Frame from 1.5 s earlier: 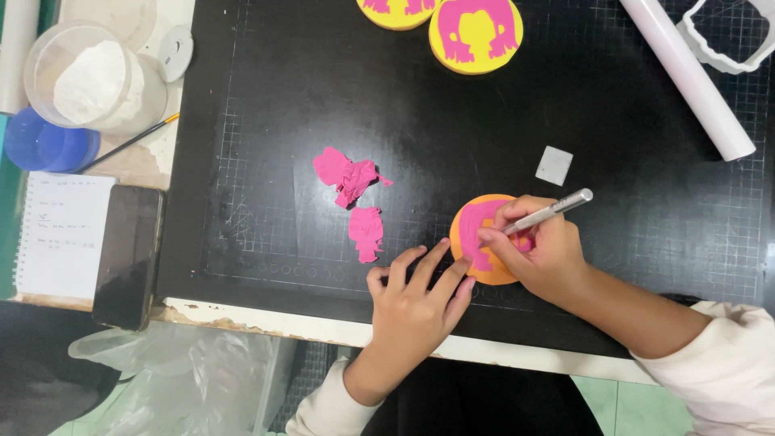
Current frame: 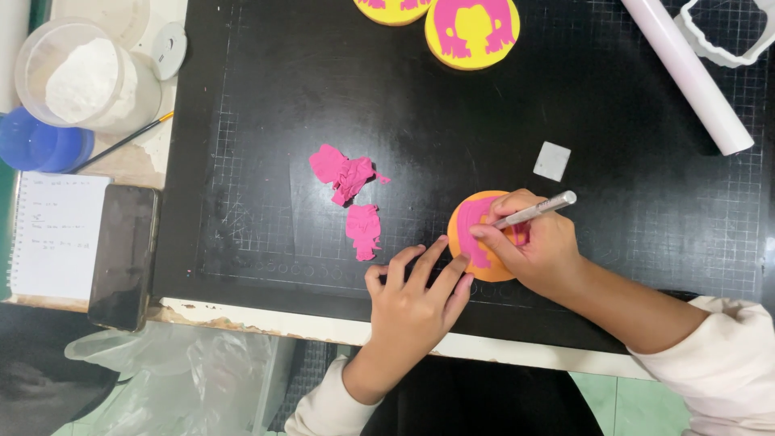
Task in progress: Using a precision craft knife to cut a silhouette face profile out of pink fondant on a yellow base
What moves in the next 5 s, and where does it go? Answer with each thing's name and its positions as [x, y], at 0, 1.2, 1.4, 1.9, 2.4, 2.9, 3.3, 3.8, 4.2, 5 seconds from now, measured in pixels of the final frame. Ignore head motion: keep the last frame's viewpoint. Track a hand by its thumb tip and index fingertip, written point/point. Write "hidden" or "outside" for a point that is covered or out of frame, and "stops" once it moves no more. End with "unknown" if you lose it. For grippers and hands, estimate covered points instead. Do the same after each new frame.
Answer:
silver craft knife: [526, 214] [520, 218] [518, 216] [517, 218] [509, 226] [510, 227] [506, 236] [506, 242] [510, 245] [517, 254]
right hand: [474, 230]/[492, 220] [485, 231]/[492, 212] [488, 234]/[491, 210] [487, 239]/[494, 207] [482, 240]/[489, 219] [486, 237]/[486, 220] [486, 243]/[480, 228] [490, 248]/[477, 232] [496, 252]/[480, 233] [492, 256]/[486, 231]

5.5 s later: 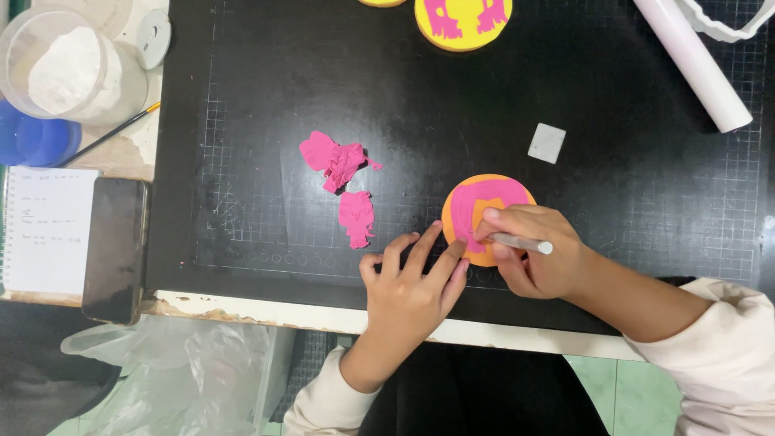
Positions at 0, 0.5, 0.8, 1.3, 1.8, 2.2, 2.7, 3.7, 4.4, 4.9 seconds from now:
silver craft knife: [515, 242] [521, 222] [516, 222] [513, 231] [531, 228] [528, 224] [565, 209] [574, 200] [686, 164] [556, 182]
tiny pink fondant scrap: hidden hidden hidden hidden hidden hidden hidden [465, 239] [391, 195] [389, 202]
left hand: [462, 259]/[462, 244] [462, 258]/[463, 244] [467, 259]/[466, 232] [465, 260]/[462, 231] [464, 260]/[451, 225] [457, 248]/[451, 232] [463, 253]/[454, 229] [479, 254]/[472, 239] [384, 208]/[385, 196] [346, 207]/[346, 187]
right hand: [496, 245]/[484, 213] [486, 232]/[488, 206] [486, 235]/[496, 184] [490, 238]/[497, 189] [490, 233]/[505, 183] [492, 228]/[496, 185] [525, 217]/[536, 166] [540, 219]/[544, 164] [691, 161]/[641, 144] [521, 212]/[539, 173]

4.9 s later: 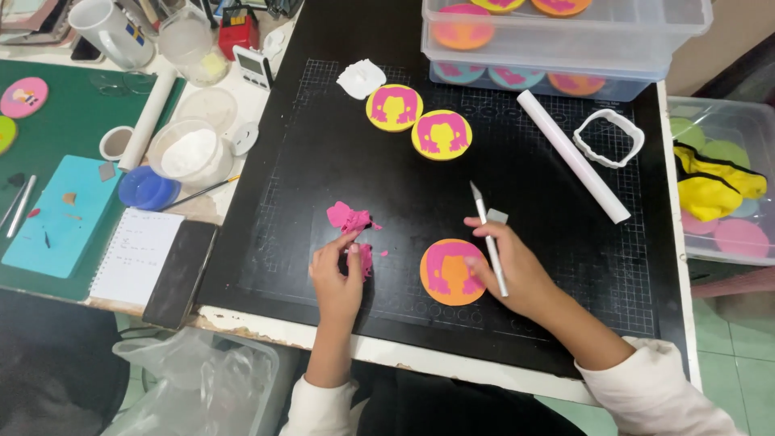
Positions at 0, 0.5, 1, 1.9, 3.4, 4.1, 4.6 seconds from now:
silver craft knife: [489, 240] [467, 271] [474, 293] [509, 263] [542, 246] [502, 247] [496, 253]
orange disc with pink fondant hair: [454, 271] [454, 273] [451, 273] [456, 286] [462, 287] stops
left hand: [355, 247]/[357, 234] [377, 257]/[380, 246] [404, 264]/[442, 235] [410, 257]/[461, 256] [418, 259]/[472, 257] [423, 259]/[472, 260] [433, 260]/[476, 263]
right hand: [468, 258]/[479, 234] [448, 313]/[456, 270] [439, 315]/[453, 300] [502, 275]/[497, 261] [531, 251]/[534, 229] [473, 264]/[482, 248] [465, 269]/[477, 257]

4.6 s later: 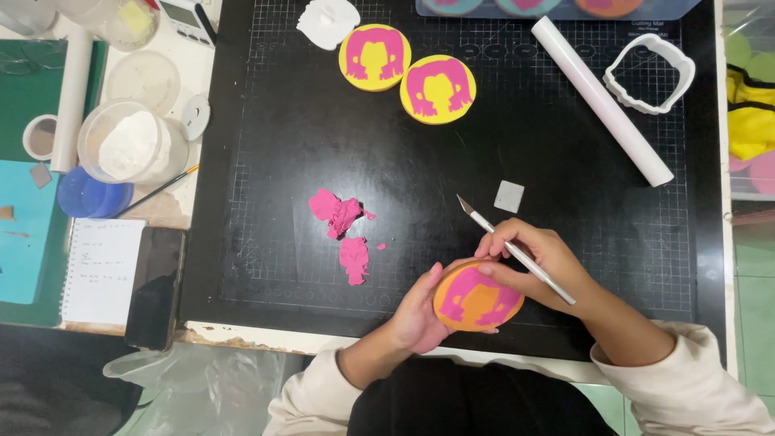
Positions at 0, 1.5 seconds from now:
silver craft knife: [516, 251] [438, 266]
orange disc with pink fondant hair: [478, 296] [422, 264]
left hand: [438, 262]/[490, 257] [403, 282]/[369, 240]
right hand: [479, 272]/[492, 257] [417, 313]/[429, 269]

